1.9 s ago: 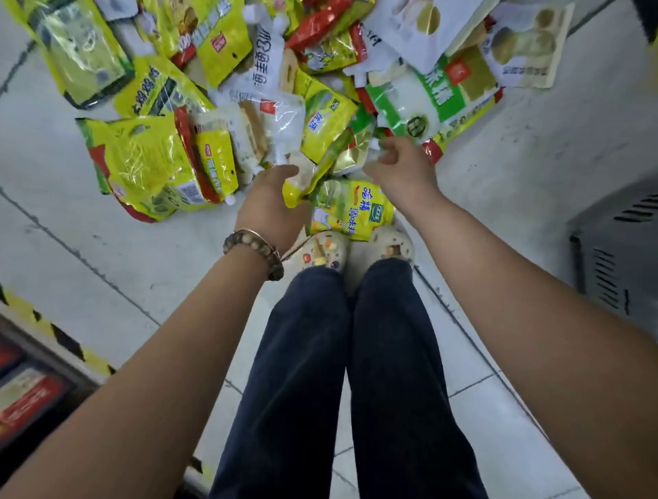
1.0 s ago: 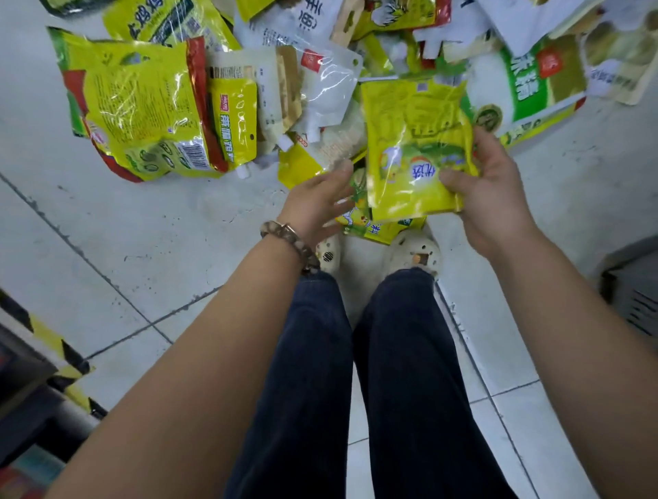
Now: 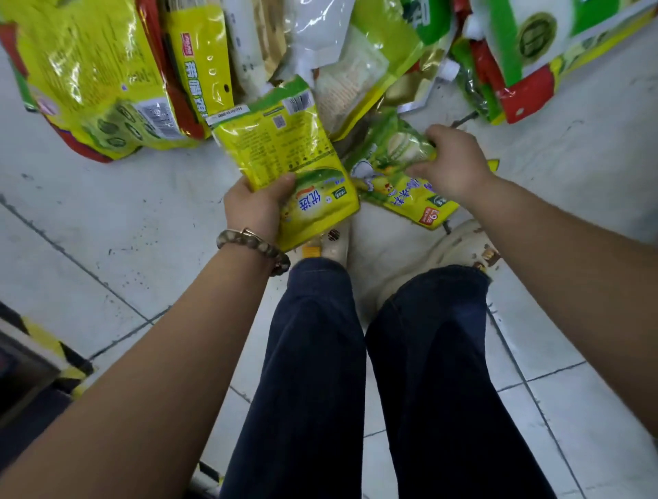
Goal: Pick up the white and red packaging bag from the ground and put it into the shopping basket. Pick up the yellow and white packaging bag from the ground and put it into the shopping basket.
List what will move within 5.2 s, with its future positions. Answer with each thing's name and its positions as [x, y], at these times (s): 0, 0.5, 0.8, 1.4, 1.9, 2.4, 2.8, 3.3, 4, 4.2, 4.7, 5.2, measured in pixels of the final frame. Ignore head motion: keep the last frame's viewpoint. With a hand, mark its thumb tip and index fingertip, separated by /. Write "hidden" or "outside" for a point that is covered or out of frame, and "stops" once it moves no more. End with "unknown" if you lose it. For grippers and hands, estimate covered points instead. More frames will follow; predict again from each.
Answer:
small yellow seasoning bag with green trim: [286, 165] outside outside outside outside hidden hidden hidden outside outside stops
yellow and green chicken seasoning bag with blue lettering: [411, 175] [568, 70] outside outside outside outside hidden outside outside stops
left hand: [296, 177]/[285, 168] outside outside outside outside unknown
right hand: [406, 168]/[423, 153] [591, 68]/[621, 24] outside outside outside outside unknown

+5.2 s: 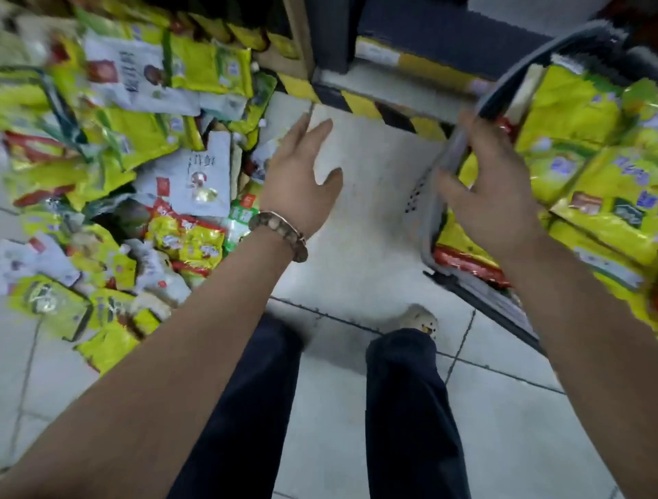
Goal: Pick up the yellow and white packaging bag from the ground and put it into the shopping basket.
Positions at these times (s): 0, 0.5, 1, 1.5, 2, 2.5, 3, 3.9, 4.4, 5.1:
white and red mushroom seasoning pouch: [204, 175] [204, 175] [212, 176] [214, 183] [199, 213] [133, 262] [134, 264] [155, 249] [160, 248] [168, 208]
small yellow rooster packet with red border: [203, 243] [203, 243] [203, 243] [203, 243] [203, 243] [215, 250] [202, 224] [183, 233] [190, 236] [208, 202]
green and white MSG pouch: [243, 216] [243, 216] [243, 216] [243, 216] [243, 216] [243, 216] [243, 216] [243, 216] [249, 221] [284, 215]
left hand: [334, 169]/[327, 122] [176, 232]/[163, 213] [177, 199]/[176, 188] [173, 203]/[171, 193] [192, 236]/[195, 219] [132, 268]/[122, 262] [135, 272]/[126, 266] [175, 249]/[171, 238] [178, 250]/[177, 239] [191, 222]/[197, 204]
right hand: [437, 166]/[457, 110] [237, 206]/[244, 187] [211, 192]/[217, 152] [214, 170]/[216, 163] [207, 202]/[192, 191] [199, 241]/[201, 228] [193, 214]/[185, 209] [229, 200]/[238, 198] [249, 206]/[258, 206] [285, 210]/[284, 205]

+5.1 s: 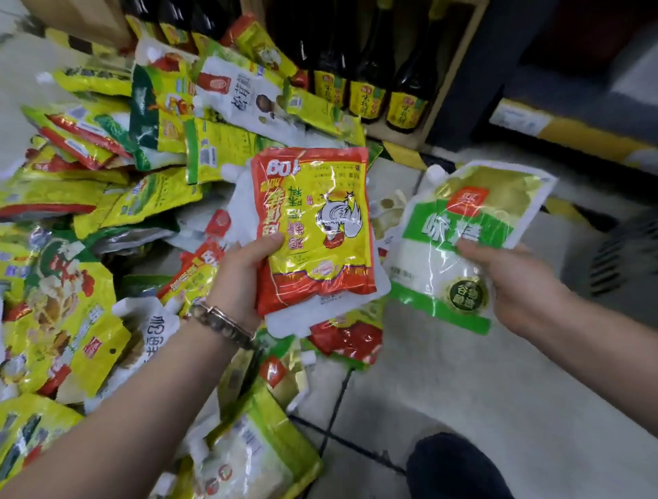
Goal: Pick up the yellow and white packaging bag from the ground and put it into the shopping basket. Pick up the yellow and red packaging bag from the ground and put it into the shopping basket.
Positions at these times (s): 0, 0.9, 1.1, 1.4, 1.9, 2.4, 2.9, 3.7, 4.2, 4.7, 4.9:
white and red mushroom seasoning pouch: [249, 221] hidden outside outside outside outside outside hidden hidden hidden hidden
small yellow rooster packet with red border: [314, 226] hidden outside outside outside outside outside hidden hidden hidden hidden
green and white MSG pouch: [463, 245] hidden outside hidden hidden hidden hidden hidden hidden hidden hidden
small yellow rooster packet with red border: [197, 276] [197, 276] [197, 276] [197, 276] [197, 276] [197, 276] [197, 276] [197, 276] [194, 297] [193, 283] [190, 281]

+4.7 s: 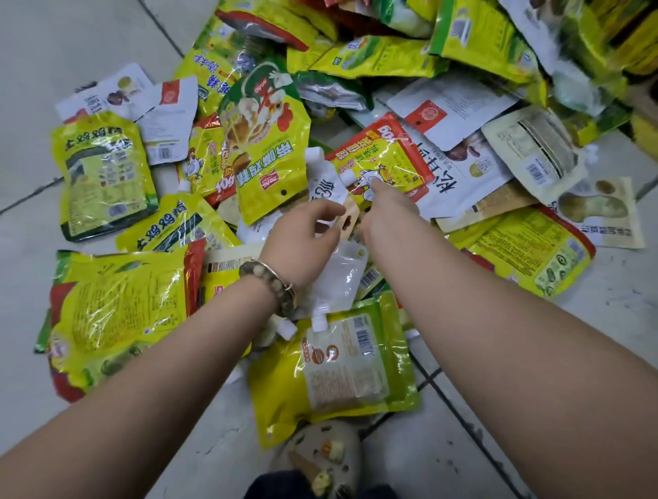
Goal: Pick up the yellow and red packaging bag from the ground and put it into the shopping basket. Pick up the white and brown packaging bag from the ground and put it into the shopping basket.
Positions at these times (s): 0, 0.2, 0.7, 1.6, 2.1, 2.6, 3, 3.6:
small yellow rooster packet with red border: [380, 165] [379, 161] [363, 168] [192, 238] [216, 235] [291, 223] [237, 190] [116, 206]
yellow chicken bouillon pouch with dark green top: [265, 139] [265, 139] [265, 139] [259, 136] [321, 148] [390, 171] [327, 192] [213, 222]
left hand: [335, 222]/[346, 208] [328, 220]/[340, 203] [311, 198]/[310, 193] [209, 234]/[202, 241] [212, 223]/[222, 234] [270, 184]/[302, 223] [283, 171]/[324, 185] [214, 222]/[205, 221]
right hand: [362, 175]/[366, 189] [362, 170]/[362, 196] [393, 154]/[402, 150] [268, 173]/[279, 189] [352, 155]/[353, 130] [403, 191]/[389, 156] [364, 231]/[372, 194] [333, 253]/[345, 261]

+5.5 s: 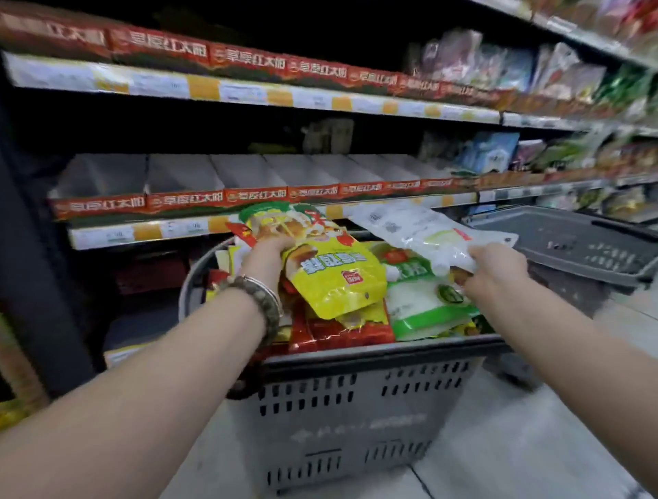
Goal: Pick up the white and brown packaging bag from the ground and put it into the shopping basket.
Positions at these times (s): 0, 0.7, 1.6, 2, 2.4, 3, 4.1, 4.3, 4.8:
small yellow rooster packet with red border: [252, 242] [276, 259] [287, 268] [287, 268] hidden hidden hidden hidden hidden
yellow chicken bouillon pouch with dark green top: [321, 259] [340, 249] hidden hidden hidden hidden hidden hidden hidden
white spouted pouch with red logo: [432, 235] hidden [394, 223] stops
left hand: [297, 237]/[302, 247] [275, 243]/[263, 247] [177, 292]/[180, 263] outside outside outside unknown
right hand: [461, 251]/[459, 248] [347, 244]/[356, 240] [229, 259]/[231, 214] outside outside outside outside outside outside

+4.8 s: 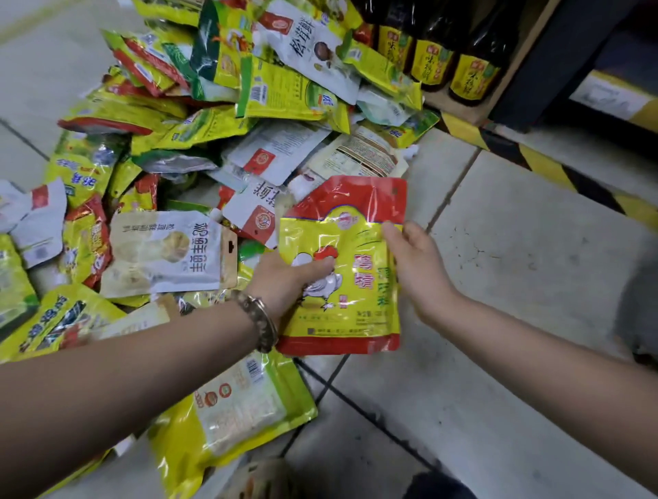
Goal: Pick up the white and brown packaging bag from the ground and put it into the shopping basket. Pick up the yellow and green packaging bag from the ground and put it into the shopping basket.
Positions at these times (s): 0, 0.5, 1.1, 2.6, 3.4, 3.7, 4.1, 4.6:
white and brown mushroom seasoning bag: [248, 229] [231, 232] hidden hidden hidden hidden hidden hidden
yellow and red rooster spouted pouch: [341, 268] [292, 275] [343, 239] hidden hidden hidden hidden hidden
yellow and light green spouted pouch: [381, 280] [386, 272] [499, 277] hidden hidden hidden hidden hidden
left hand: [346, 264]/[334, 256] [297, 268]/[282, 267] [324, 231]/[337, 234] unknown
right hand: [378, 222]/[378, 234] [369, 265]/[375, 266] [502, 274]/[507, 256] unknown

